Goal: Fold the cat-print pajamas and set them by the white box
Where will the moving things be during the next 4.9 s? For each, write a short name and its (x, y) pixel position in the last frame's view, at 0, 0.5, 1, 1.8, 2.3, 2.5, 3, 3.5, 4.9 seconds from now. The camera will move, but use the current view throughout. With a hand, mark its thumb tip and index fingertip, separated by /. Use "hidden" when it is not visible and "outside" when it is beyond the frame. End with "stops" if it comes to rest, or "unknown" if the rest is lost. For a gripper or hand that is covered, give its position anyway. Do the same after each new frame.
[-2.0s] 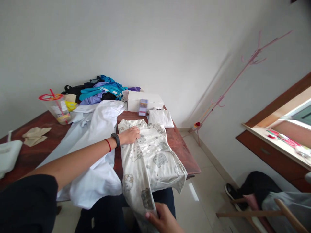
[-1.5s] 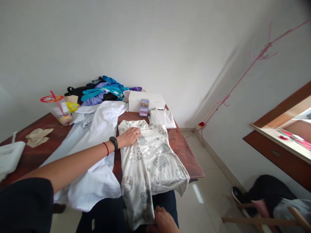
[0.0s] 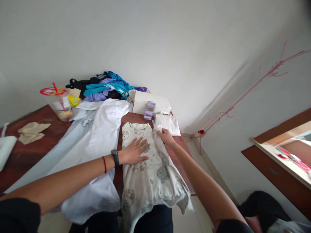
cream cat-print pajamas: (149, 168) (145, 169) (144, 170) (141, 172) (141, 171) (142, 173) (142, 178) (142, 177) (140, 170)
left hand: (148, 159)/(150, 145) (145, 151)/(143, 152) (141, 135)/(141, 128) (142, 134)/(141, 132) (148, 139)/(144, 131) (154, 157)/(153, 149) (165, 175)/(161, 172) (156, 175)/(149, 170) (145, 137)/(148, 132)
right hand: (156, 132)/(157, 134) (139, 134)/(142, 135) (145, 144)/(143, 141) outside (144, 227)/(150, 224) (139, 232)/(143, 228) (147, 215)/(144, 227) outside (149, 220)/(149, 198)

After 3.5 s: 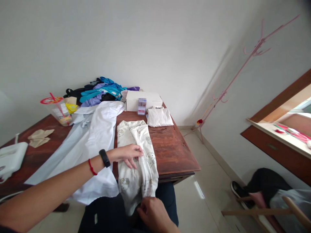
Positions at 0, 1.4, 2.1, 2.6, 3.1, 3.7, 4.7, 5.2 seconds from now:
cream cat-print pajamas: (137, 162) (136, 158) (132, 145) (125, 142) (121, 141) (123, 143) (132, 144) (132, 144)
left hand: (146, 157)/(142, 156) (137, 129)/(140, 125) (104, 116)/(106, 112) (107, 134)/(109, 123) (131, 146)/(135, 138) unknown
right hand: (144, 210)/(143, 212) (147, 196)/(147, 181) (165, 148)/(164, 144) (165, 143)/(165, 135) (172, 139)/(170, 139) (169, 139)/(171, 141) (180, 142)/(183, 142) (181, 143)/(185, 143)

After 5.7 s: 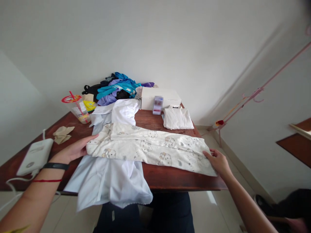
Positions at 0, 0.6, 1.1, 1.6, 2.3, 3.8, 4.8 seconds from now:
cream cat-print pajamas: (148, 148) (148, 147) (142, 146) (133, 144) (134, 143) (138, 141) (136, 141)
right hand: (204, 151)/(207, 151) (205, 150)/(207, 150) (186, 131)/(188, 127) (156, 143)/(156, 138) (169, 144)/(168, 145) (159, 169)/(160, 160) (170, 179)/(165, 178)

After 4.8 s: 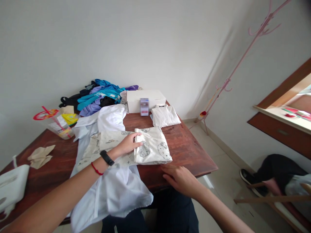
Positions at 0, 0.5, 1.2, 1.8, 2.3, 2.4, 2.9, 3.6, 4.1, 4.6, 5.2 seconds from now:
cream cat-print pajamas: (128, 146) (127, 147) (127, 149) (124, 150) (99, 152) (99, 151) (99, 155) (106, 152) (108, 149) (161, 153) (161, 153)
left hand: (143, 144)/(143, 135) (141, 147)/(140, 134) (154, 146)/(150, 134) (131, 137)/(136, 131) (102, 145)/(117, 138) (100, 151)/(111, 142) (83, 190)/(104, 178) (95, 145)/(94, 141) (99, 136)/(100, 126) (157, 136)/(159, 130) (161, 148)/(158, 138)
right hand: (165, 175)/(161, 175) (149, 143)/(149, 133) (156, 140)/(156, 133) (155, 139)/(153, 140) (98, 140)/(104, 138) (93, 143)/(101, 141) (103, 139)/(105, 139) (122, 139)/(124, 142) (128, 143)/(124, 139) (176, 169)/(173, 178) (163, 143)/(162, 134)

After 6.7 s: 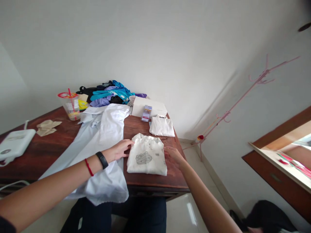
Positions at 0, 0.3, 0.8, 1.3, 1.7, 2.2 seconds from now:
cream cat-print pajamas: (147, 155) (148, 156) (160, 138) (164, 128) stops
left hand: (137, 143)/(135, 143) (141, 144)/(137, 146) (153, 124)/(154, 124) (156, 124)/(153, 117) (155, 120)/(155, 115) (155, 122)/(149, 119)
right hand: (161, 148)/(160, 148) (160, 147)/(159, 152) (174, 130)/(173, 131) (170, 123)/(171, 125) (172, 122)/(173, 124) (173, 125)/(172, 127)

